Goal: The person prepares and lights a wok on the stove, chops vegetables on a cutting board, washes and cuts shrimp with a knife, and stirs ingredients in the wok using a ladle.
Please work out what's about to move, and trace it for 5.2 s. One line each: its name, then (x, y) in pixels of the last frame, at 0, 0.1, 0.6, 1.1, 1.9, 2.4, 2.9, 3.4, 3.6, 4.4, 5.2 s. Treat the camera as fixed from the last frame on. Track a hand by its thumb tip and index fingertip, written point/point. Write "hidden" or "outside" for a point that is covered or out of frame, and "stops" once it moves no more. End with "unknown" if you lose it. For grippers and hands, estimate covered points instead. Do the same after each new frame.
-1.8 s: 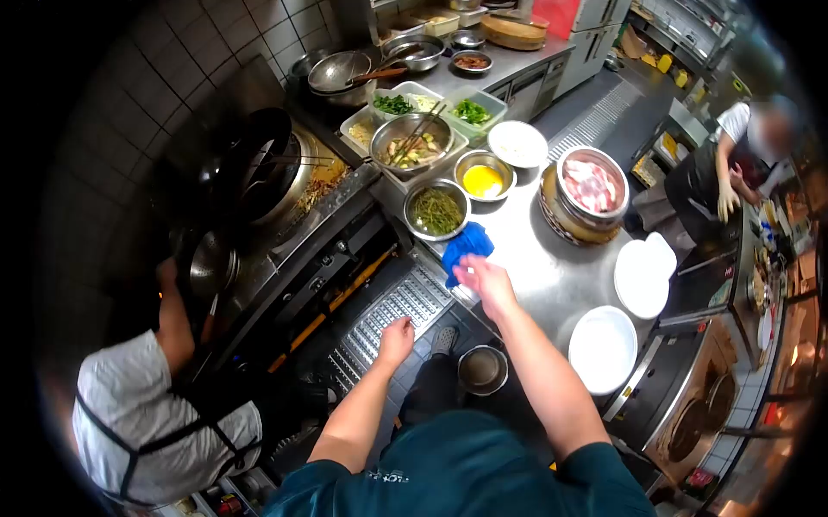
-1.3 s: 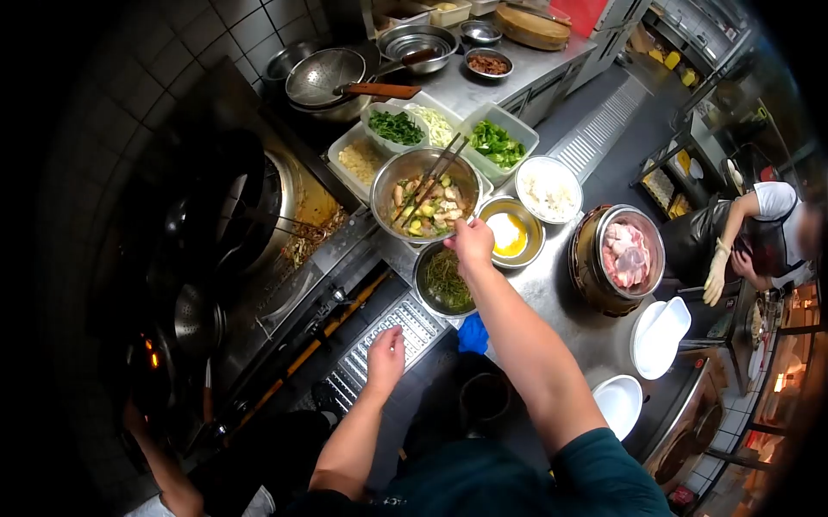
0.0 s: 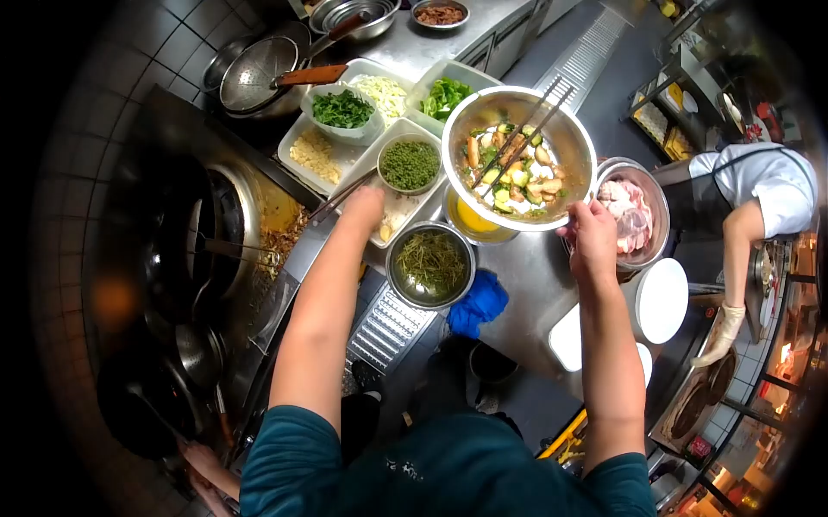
steel bowl of mixed vegetables with chopsticks: (519, 158) (515, 151) (435, 136) (442, 146) (419, 167) (603, 328) hidden hidden hidden hidden hidden
handful of pale ginger pieces: (388, 227) (388, 227) hidden hidden (307, 237) (578, 401) outside outside hidden hidden hidden
left hand: (380, 202)/(376, 201) (376, 197)/(376, 200) (361, 197)/(364, 193) (378, 199)/(378, 202) (308, 244)/(297, 236) (585, 408)/(598, 396) outside outside outside outside outside
right hand: (573, 200)/(567, 205) (569, 193)/(564, 197) (495, 167)/(493, 174) (496, 172)/(492, 179) (439, 189)/(439, 202) (591, 372)/(583, 367) (580, 511)/(584, 510) outside outside outside outside

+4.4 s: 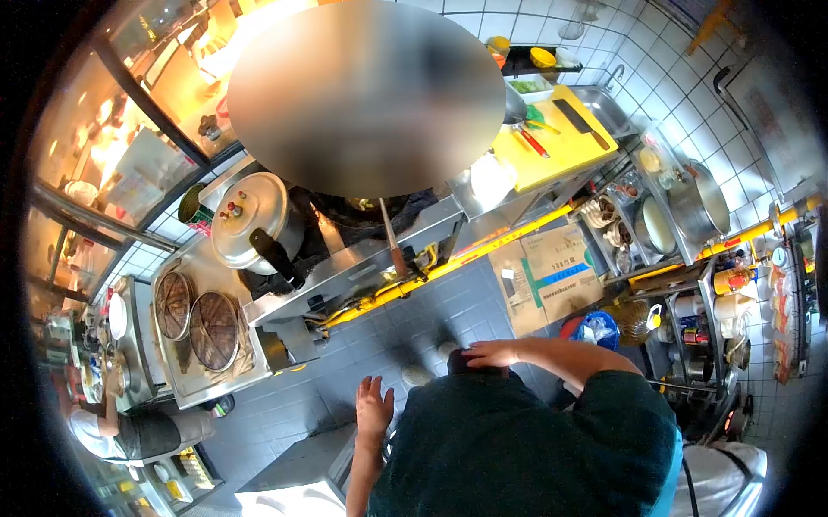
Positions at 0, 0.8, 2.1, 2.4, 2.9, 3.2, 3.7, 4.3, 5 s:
round white plastic tub: (490, 180) (488, 182) (588, 245) (583, 221) hidden hidden hidden hidden hidden
long wok ladle with wooden handle: (388, 226) (388, 226) (388, 226) (388, 226) (388, 226) (388, 226) (388, 226) (374, 215) (449, 191)
left hand: (390, 390)/(379, 377) (521, 271)/(514, 262) (559, 189)/(558, 180) (544, 195)/(539, 188) (572, 263)/(566, 256) (554, 294)/(541, 293) (463, 242)/(438, 221) (387, 229)/(371, 216) (403, 236)/(383, 222)
right hand: (468, 365)/(463, 354) (513, 181)/(512, 188) (604, 251)/(604, 255) (599, 226)/(599, 229) (554, 190)/(558, 191) (582, 269)/(571, 267) (597, 252)/(590, 240) (587, 277)/(584, 269) (594, 259)/(589, 252)

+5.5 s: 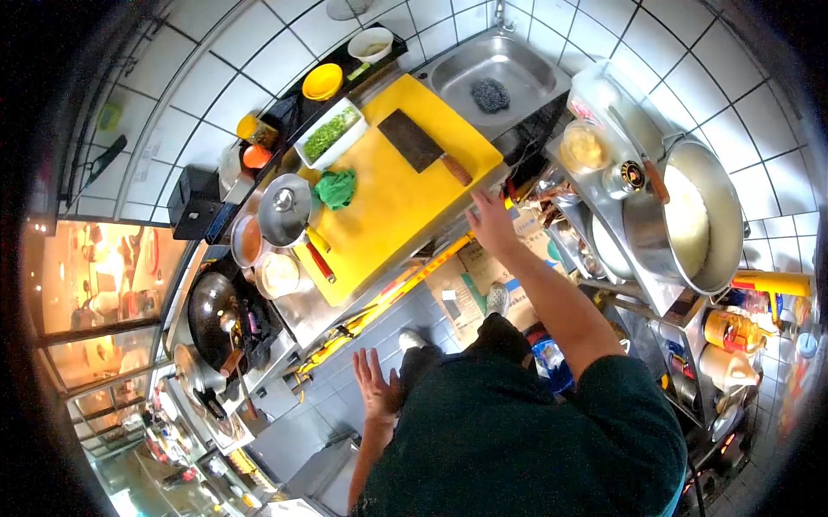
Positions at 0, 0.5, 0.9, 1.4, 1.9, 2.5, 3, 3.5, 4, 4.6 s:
small steel bowl of raw shrimp: (592, 263) (592, 263) (592, 263) (592, 263) (592, 263) (592, 263) (592, 263) (593, 259) (591, 262) (576, 263)
left hand: (389, 372)/(371, 350) (401, 320)/(389, 291) (416, 259)/(410, 231) (427, 233)/(413, 206) (417, 284)/(400, 261) (455, 325)/(454, 309) (457, 348)/(450, 328) (462, 345)/(456, 328) (463, 346)/(458, 327) (455, 348)/(450, 330)
right hand: (468, 213)/(473, 189) (434, 241)/(431, 218) (546, 290)/(553, 283) (544, 314)/(552, 311) (578, 335)/(581, 329) (554, 314)/(556, 309) (574, 285)/(570, 286) (590, 268)/(591, 264) (586, 268)/(585, 267) (568, 274)/(570, 274)

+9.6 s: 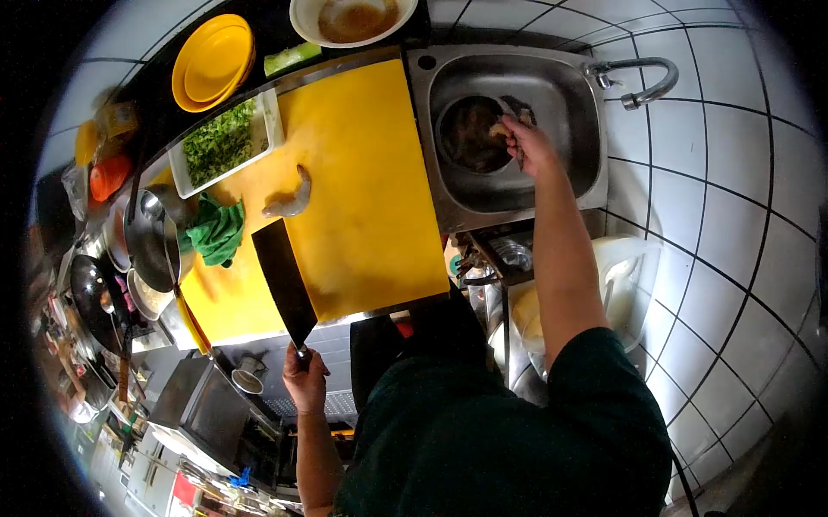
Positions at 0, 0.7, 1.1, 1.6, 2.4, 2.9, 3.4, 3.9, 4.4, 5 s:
cleaver with wooden handle: (286, 286) (286, 287) (286, 287) (286, 285) (283, 286) (282, 285) (283, 285) (284, 285) (285, 288) (264, 262)
pair of raw shrimp: (502, 131) hidden hidden (407, 184) (335, 189) stops
small handful of raw shrimp: hidden hidden hidden hidden hidden (525, 113) (517, 118) (507, 125) (313, 236) (314, 240)
left hand: (316, 353)/(305, 336) (317, 355)/(303, 334) (316, 354)/(303, 334) (314, 354)/(300, 334) (314, 353)/(305, 337) (315, 353)/(304, 336) (315, 354)/(306, 337) (315, 354)/(305, 335) (311, 357)/(300, 336) (291, 337)/(271, 315)
right hand: (502, 118)/(505, 125) (462, 135)/(470, 134) (499, 131)/(494, 126) (446, 148)/(437, 151) (464, 122)/(468, 124) (510, 118)/(514, 116) (495, 141)/(496, 135) (504, 133)/(508, 143) (327, 253)/(325, 210) (305, 226)/(303, 180)

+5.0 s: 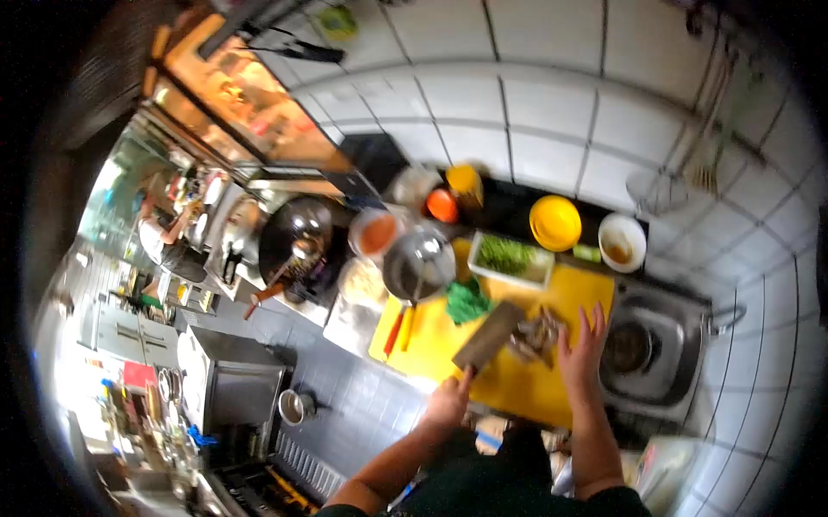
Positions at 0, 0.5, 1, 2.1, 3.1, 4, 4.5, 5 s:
green cloth: (467, 301) (467, 301) (467, 301) (467, 301) (467, 301) (459, 304) (506, 362) (265, 392)
left hand: (464, 391)/(469, 369) (425, 417)/(434, 397) (340, 403)/(344, 392) (328, 424)/(329, 419) (219, 295)/(227, 296) (251, 371)/(256, 374) (246, 364)/(253, 371) (254, 331)/(257, 328)
right hand: (564, 328)/(581, 308) (522, 293)/(513, 243) (375, 157)/(412, 128) (351, 43)/(380, 31) (321, 388)/(343, 383) (456, 307)/(468, 286) (514, 363)/(509, 341) (261, 379)/(266, 384)

